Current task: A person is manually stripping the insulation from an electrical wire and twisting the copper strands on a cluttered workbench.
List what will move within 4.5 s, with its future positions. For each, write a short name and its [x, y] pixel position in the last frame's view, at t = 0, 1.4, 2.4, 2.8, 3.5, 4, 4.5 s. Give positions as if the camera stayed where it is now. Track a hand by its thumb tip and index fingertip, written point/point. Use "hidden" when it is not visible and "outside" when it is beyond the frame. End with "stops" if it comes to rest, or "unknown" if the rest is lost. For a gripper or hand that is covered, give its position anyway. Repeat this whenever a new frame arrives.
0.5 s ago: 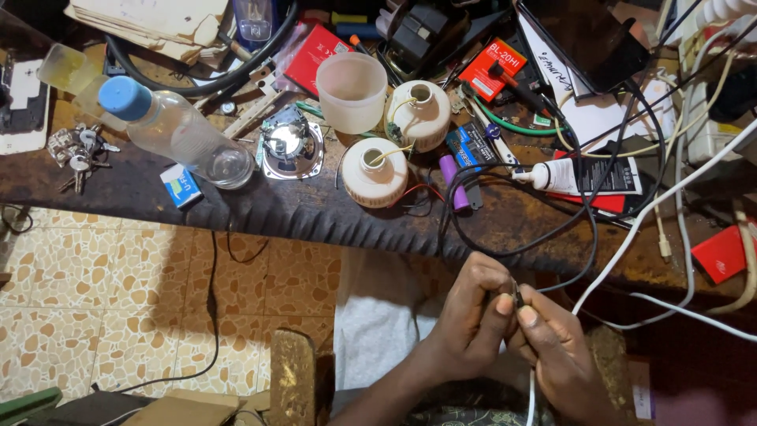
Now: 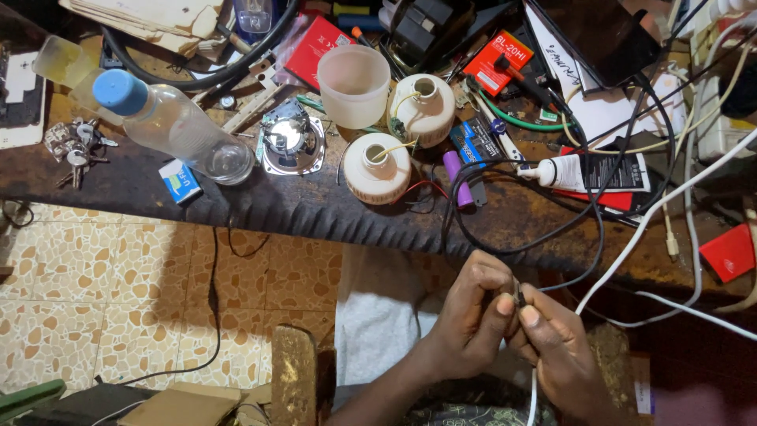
white electrical cable with dark stripped end: [518, 298] [525, 301] [525, 310] [526, 312] [530, 324] [523, 317] [519, 295]
left hand: [505, 302]/[508, 298] [515, 301]/[518, 298] [508, 304]/[517, 304] [512, 306]/[516, 305] [524, 343]/[529, 323] [513, 315]/[514, 313] [514, 295]/[511, 296]
right hand: [523, 307]/[514, 326] [526, 310]/[520, 335] [532, 317]/[525, 352] [533, 317]/[510, 339] [542, 336]/[532, 373] [529, 326]/[518, 346] [523, 306]/[513, 327]

